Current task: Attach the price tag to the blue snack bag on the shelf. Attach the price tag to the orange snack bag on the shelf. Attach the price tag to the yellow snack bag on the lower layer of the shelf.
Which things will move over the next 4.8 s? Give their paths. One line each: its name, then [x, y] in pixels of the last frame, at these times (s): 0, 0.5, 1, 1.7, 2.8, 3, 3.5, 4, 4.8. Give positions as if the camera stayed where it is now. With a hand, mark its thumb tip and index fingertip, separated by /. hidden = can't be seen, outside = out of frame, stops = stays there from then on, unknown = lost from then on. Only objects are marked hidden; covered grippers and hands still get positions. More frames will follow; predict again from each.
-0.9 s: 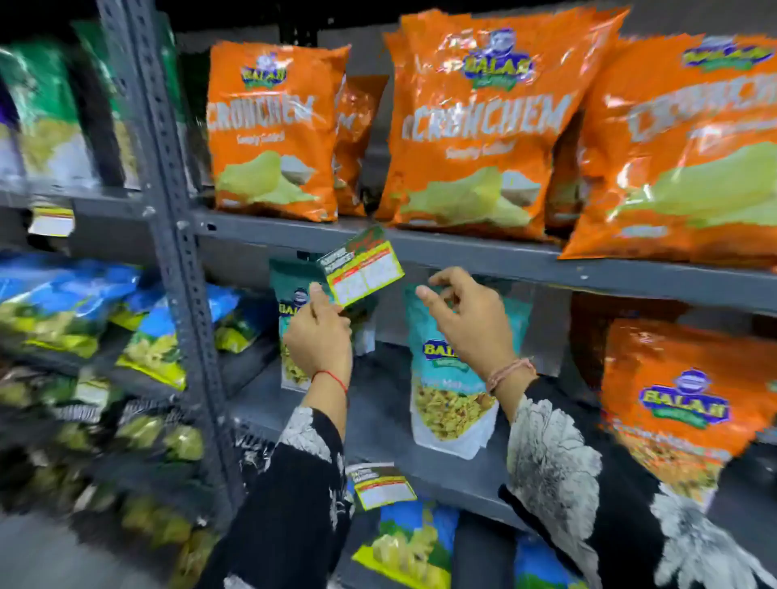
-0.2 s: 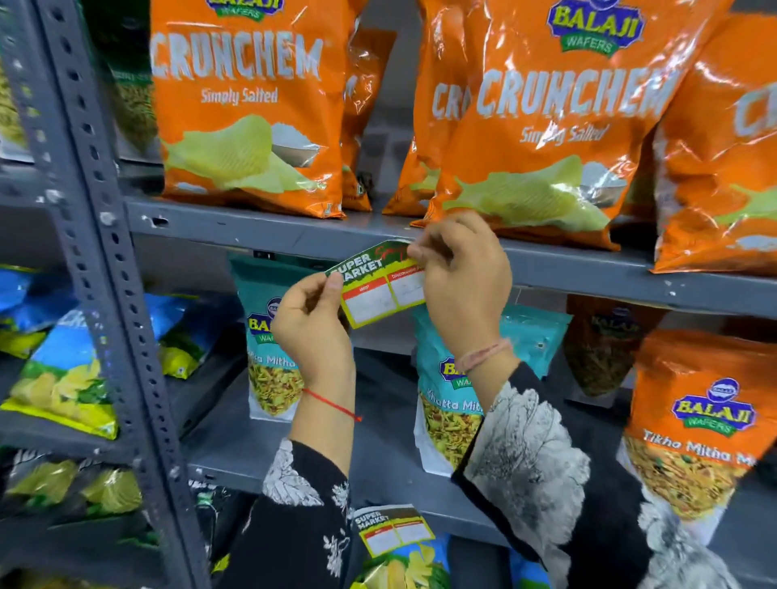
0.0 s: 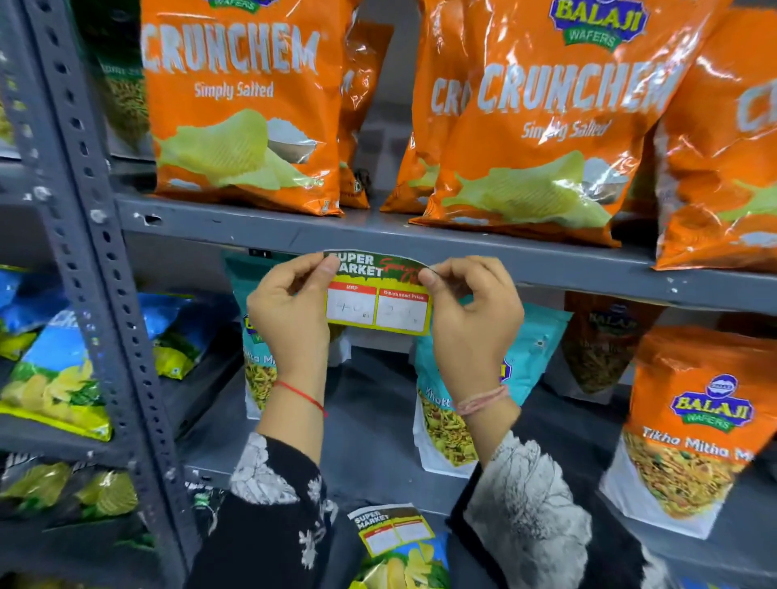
green and yellow price tag: [378, 293] [377, 274] [378, 274] hidden hidden hidden hidden hidden hidden
left hand: [331, 257]/[320, 245] [337, 236]/[326, 233] [357, 308]/[360, 327] outside outside outside outside outside outside
right hand: [425, 270]/[429, 277] [423, 245]/[427, 255] [578, 317]/[596, 328] outside outside outside outside outside outside

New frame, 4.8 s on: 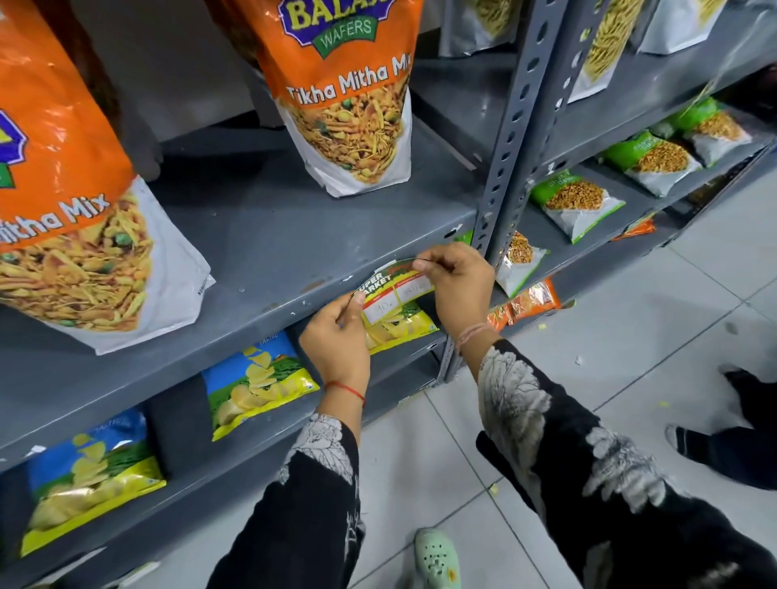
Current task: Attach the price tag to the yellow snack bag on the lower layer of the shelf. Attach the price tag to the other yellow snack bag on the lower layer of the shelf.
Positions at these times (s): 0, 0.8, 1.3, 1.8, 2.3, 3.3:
green and yellow price tag: [393, 289] [385, 292] [379, 284] [358, 298] hidden hidden
left hand: [355, 292]/[357, 295] [353, 301]/[354, 301] [344, 279]/[345, 311] [142, 436]/[147, 433] outside outside
right hand: [418, 265]/[419, 260] [418, 274]/[416, 270] [405, 256]/[424, 247] [246, 369]/[247, 354] outside outside

